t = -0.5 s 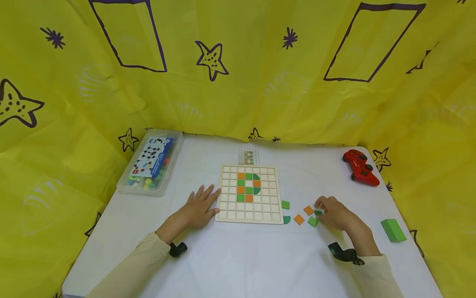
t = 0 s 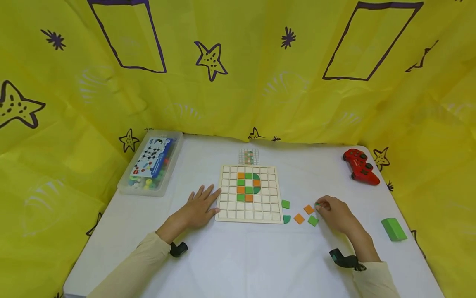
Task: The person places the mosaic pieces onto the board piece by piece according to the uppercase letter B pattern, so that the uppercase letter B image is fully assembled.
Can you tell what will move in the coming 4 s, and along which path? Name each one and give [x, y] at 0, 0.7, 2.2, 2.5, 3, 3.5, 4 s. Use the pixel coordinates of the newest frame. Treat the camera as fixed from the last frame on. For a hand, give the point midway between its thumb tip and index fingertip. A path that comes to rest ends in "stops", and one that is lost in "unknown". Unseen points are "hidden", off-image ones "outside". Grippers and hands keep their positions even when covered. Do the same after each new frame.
dark green quarter-circle tile: [318, 207] [320, 205] [261, 199] [258, 198] stops
right hand: [321, 207] [324, 207] [262, 201] [260, 200] [258, 201] [296, 200] [314, 210]

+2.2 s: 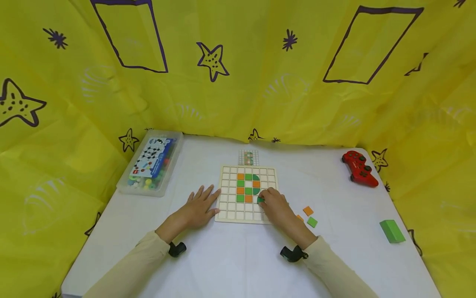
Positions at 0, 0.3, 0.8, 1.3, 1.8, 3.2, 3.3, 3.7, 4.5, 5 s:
orange square tile: [308, 211] [308, 211] [308, 211] [309, 209] [310, 206] [249, 200] [244, 203] [240, 206] stops
right hand: [262, 202] [260, 201] [258, 201] [295, 201] [313, 211] [251, 201] [247, 205] [242, 210] [290, 203] [288, 205]

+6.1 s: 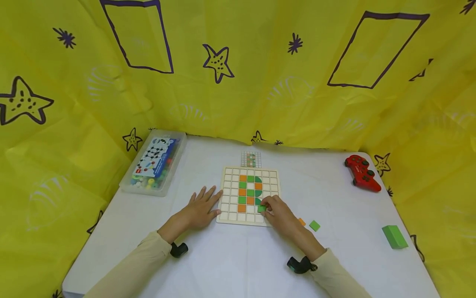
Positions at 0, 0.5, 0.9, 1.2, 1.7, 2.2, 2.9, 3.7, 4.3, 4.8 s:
light green square tile: [315, 226] [315, 226] [314, 225] [314, 224] [313, 218] [283, 195] [243, 215] stops
orange square tile: [302, 222] [302, 222] [302, 222] [302, 222] [302, 222] [302, 222] [302, 222] [300, 218] [299, 216] [285, 202]
right hand: [264, 211] [264, 213] [298, 216] [313, 223] [317, 219] [288, 197] [247, 219] [276, 217] [303, 218] [289, 202]

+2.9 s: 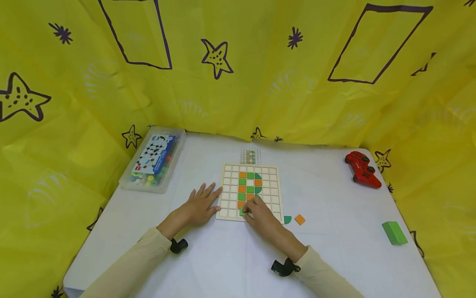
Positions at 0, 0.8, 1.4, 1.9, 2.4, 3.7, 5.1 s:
orange square tile: [300, 219] [299, 216] [299, 213] [284, 199] [255, 211] [250, 214] [250, 214]
dark green quarter-circle tile: [288, 219] [288, 219] [288, 219] [288, 219] [288, 219] [288, 219] [259, 215]
right hand: [247, 216] [275, 214] [303, 215] [289, 199] [258, 213] [290, 222] [262, 218]

